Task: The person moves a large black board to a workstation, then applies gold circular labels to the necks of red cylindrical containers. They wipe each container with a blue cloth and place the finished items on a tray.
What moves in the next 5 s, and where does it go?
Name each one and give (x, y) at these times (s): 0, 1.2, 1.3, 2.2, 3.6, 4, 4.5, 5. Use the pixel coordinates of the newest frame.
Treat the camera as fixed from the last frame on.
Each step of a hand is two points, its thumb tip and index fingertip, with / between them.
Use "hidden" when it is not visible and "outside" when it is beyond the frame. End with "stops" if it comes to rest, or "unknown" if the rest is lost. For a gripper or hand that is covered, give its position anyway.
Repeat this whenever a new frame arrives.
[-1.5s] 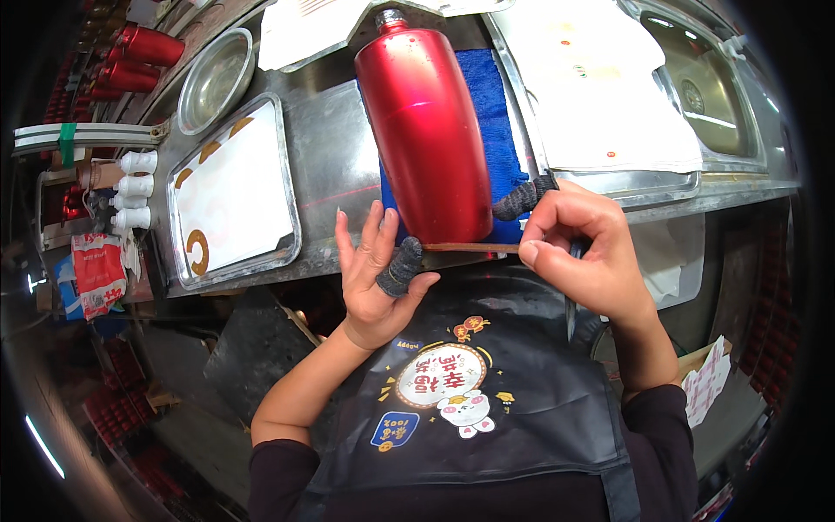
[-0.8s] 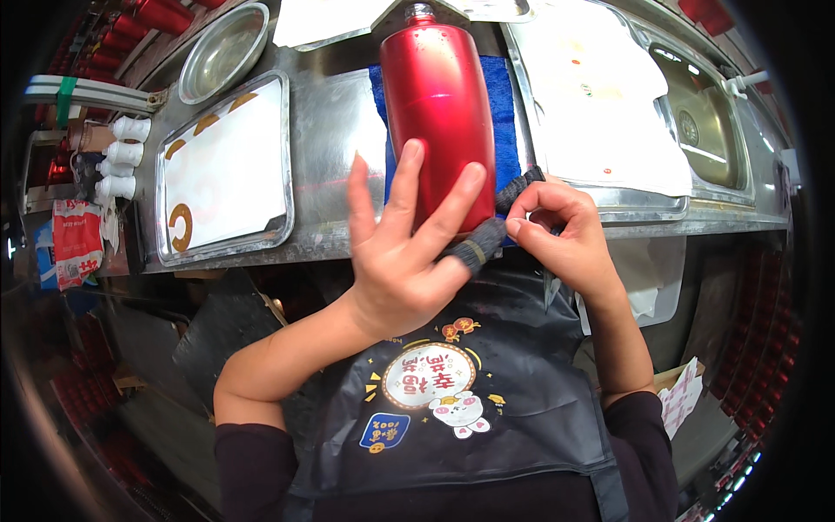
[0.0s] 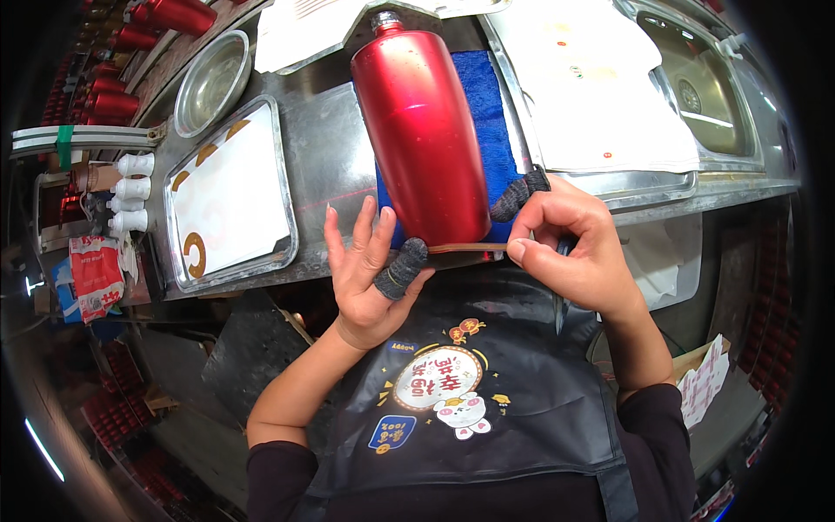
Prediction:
red bottle: (420, 133) (417, 136) (417, 135) (402, 140) (396, 140) (383, 131) (395, 145) (404, 146)
thin gold strip: (466, 247) (448, 248) (451, 246) (439, 246) hidden hidden (433, 246) (425, 248)
blue squeegee card: (561, 298) hidden hidden hidden hidden (494, 293) hidden hidden
left hand: (424, 268)/(421, 245) (429, 278)/(397, 230) (430, 279)/(403, 235) (418, 272)/(410, 247) (405, 274)/(416, 254) (423, 266)/(410, 264) (435, 234)/(405, 173) (423, 239)/(391, 181)
right hand: (517, 246)/(525, 245) (440, 263)/(490, 182) (432, 255)/(489, 173) (442, 244)/(478, 176) (452, 243)/(469, 178) (489, 226)/(474, 183) (478, 273)/(467, 251) (468, 281)/(455, 254)

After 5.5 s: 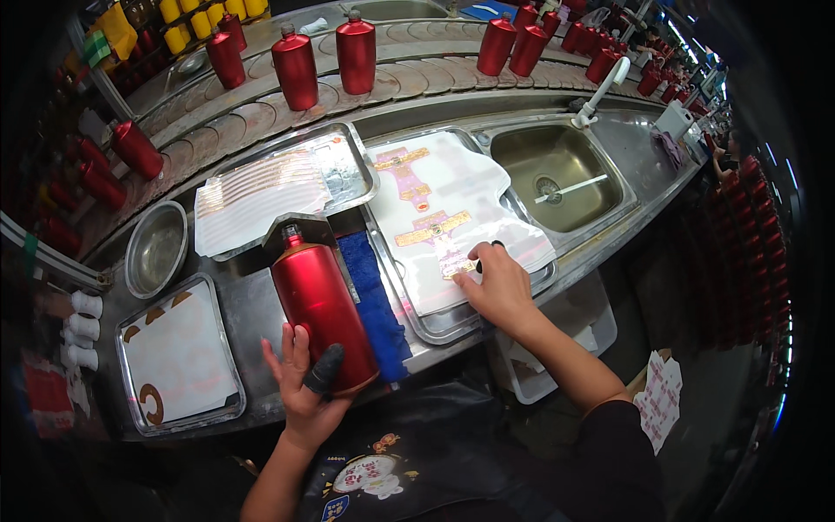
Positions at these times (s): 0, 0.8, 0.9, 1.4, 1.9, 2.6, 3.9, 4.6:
gold-lettered label decal: (438, 239) (490, 222) (498, 220) (551, 190) (551, 171) (362, 323) (303, 320) (306, 317)
blue squeegee card: hidden (555, 257) (555, 256) (590, 197) (576, 199) (486, 282) hidden hidden
left hand: (358, 384)/(336, 347) (358, 381)/(335, 346) (360, 380)/(337, 345) (372, 383)/(341, 344) (370, 390)/(336, 343) (356, 365)/(342, 322) (343, 374)/(279, 304) (332, 373)/(279, 305)
right hand: (458, 281)/(472, 263) (528, 229)/(546, 224) (537, 220)/(548, 222) (578, 178)/(579, 182) (561, 152)/(564, 152) (414, 276)/(419, 260) (366, 363)/(343, 267) (366, 354)/(341, 273)

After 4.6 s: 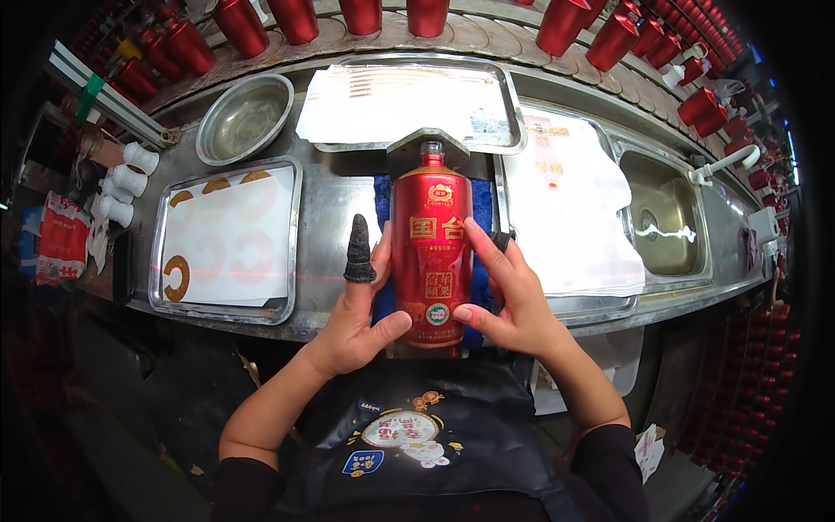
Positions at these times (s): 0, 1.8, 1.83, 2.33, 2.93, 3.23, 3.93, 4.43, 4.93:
blue squeegee card: hidden hidden hidden hidden hidden hidden hidden (558, 259) (484, 184)
left hand: (413, 320)/(380, 226) (424, 319)/(404, 228) stops
right hand: (456, 314)/(468, 222) (448, 295)/(455, 209) (449, 294)/(455, 210) (455, 312)/(459, 227) (455, 322)/(462, 223) (454, 327)/(459, 225) (453, 328)/(458, 231) (570, 212)/(551, 198) (448, 208)/(439, 176)

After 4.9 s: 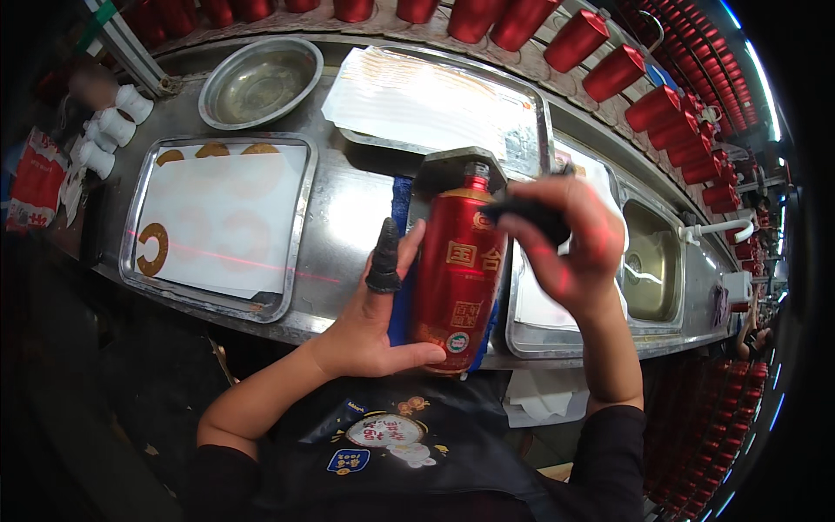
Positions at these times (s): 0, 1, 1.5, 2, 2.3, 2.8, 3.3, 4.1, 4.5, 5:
red bottle: (457, 277) (455, 270) (452, 271) (432, 263) (433, 261) (450, 264) (458, 272) (458, 271) (452, 269) (447, 267)
gold-lettered label decal: (467, 290) (465, 283) (462, 284) (435, 274) (414, 264) (442, 269) (486, 288) (464, 330) (482, 287) (458, 278)
blue squeegee card: (541, 222) (554, 212) (456, 360) (472, 332) (505, 336) (501, 326) (492, 381) (433, 396) (447, 391) (473, 313)
left hand: (437, 354)/(410, 227) (439, 352)/(413, 222) (403, 370)/(385, 248) (429, 362)/(421, 267) (427, 359)/(398, 253) (440, 351)/(417, 256) (449, 351)/(420, 265) (451, 355)/(427, 261) (441, 361)/(412, 260) (438, 369)/(404, 259)
right hand: (496, 235)/(503, 204) (508, 229)/(521, 215) (451, 387)/(454, 393) (472, 330)/(483, 322) (499, 331)/(508, 327) (504, 317)/(514, 316) (475, 362)/(494, 356) (460, 384)/(454, 379) (458, 385)/(462, 381) (479, 283)/(484, 272)

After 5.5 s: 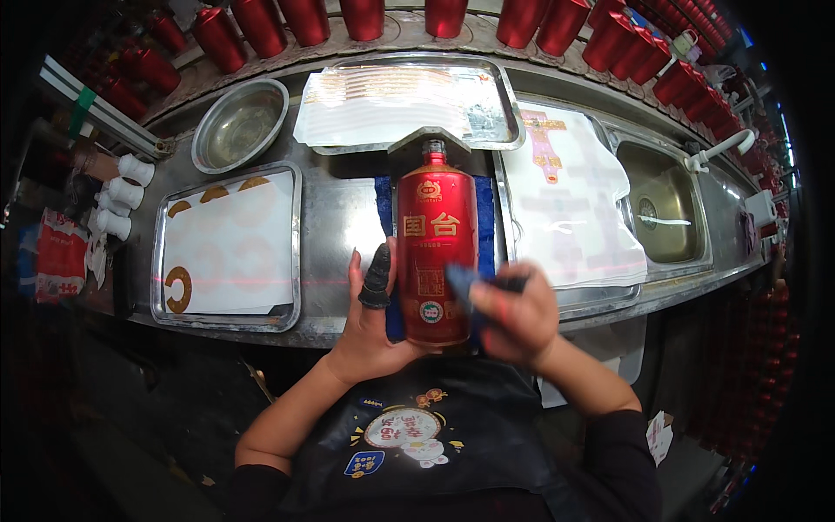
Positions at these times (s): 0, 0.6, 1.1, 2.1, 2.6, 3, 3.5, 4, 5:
red bottle: (436, 251) (433, 250) (463, 226) (128, 423) (139, 412) (143, 409) (135, 419) stops
gold-lettered label decal: (431, 257) (426, 259) (462, 229) hidden hidden hidden hidden hidden hidden
blue squeegee card: (470, 290) (506, 283) hidden hidden hidden hidden hidden hidden hidden
red bottle: hidden hidden hidden hidden hidden hidden (150, 63) (275, 15) (267, 184)
left hand: (439, 356)/(395, 249) (353, 199)/(372, 209) (452, 119)/(428, 131) (109, 423)/(111, 431) (117, 413)/(116, 419) (116, 409)/(116, 420) (130, 225)/(127, 219) outside (171, 154)/(194, 142)
right hand: (470, 290)/(480, 278) (492, 275)/(506, 267) (468, 320)/(500, 244) (363, 277)/(335, 204) (390, 254)/(367, 195) (382, 283)/(360, 212) (388, 290)/(377, 224) (525, 253)/(541, 206) (363, 221)/(351, 149)

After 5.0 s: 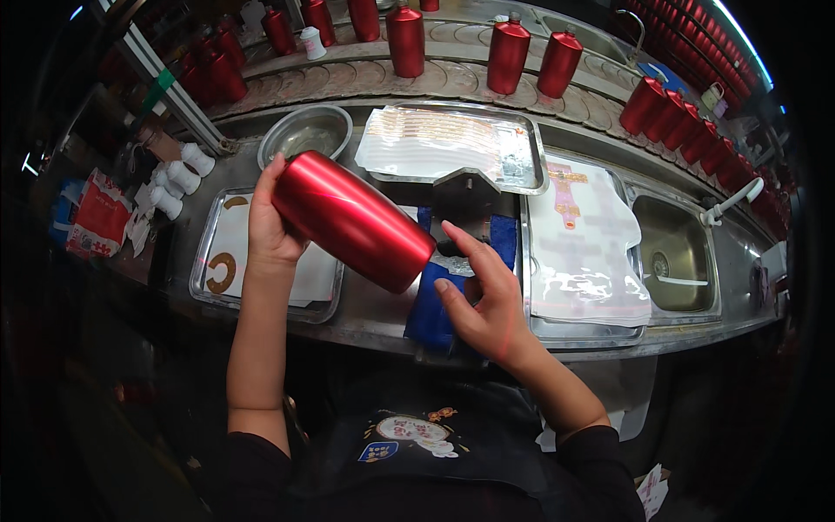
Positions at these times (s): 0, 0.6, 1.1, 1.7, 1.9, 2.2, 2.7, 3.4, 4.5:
blue squeegee card: hidden hidden hidden hidden hidden hidden hidden (344, 196) (169, 128)
red bottle: (352, 222) (390, 236) stops
white paper sheet with gold ring: (261, 261) (261, 261) (261, 261) (247, 244) (244, 243) (241, 240) (238, 236) (244, 239) (79, 201)
left hand: (276, 159)/(301, 158) (319, 231)/(313, 205) (230, 231)/(224, 216) (223, 220)/(219, 218) (219, 229)/(218, 227) (222, 255)/(218, 257) (220, 248)/(215, 249) (215, 221)/(211, 218) (187, 281)/(201, 274)
right hand: (443, 289)/(452, 227) (451, 299)/(448, 240) (481, 292)/(486, 244) (468, 285)/(473, 238) (476, 278)/(480, 231) (469, 236)/(474, 187) (340, 149)/(322, 125) (314, 192)/(317, 191) (128, 133)/(133, 143)

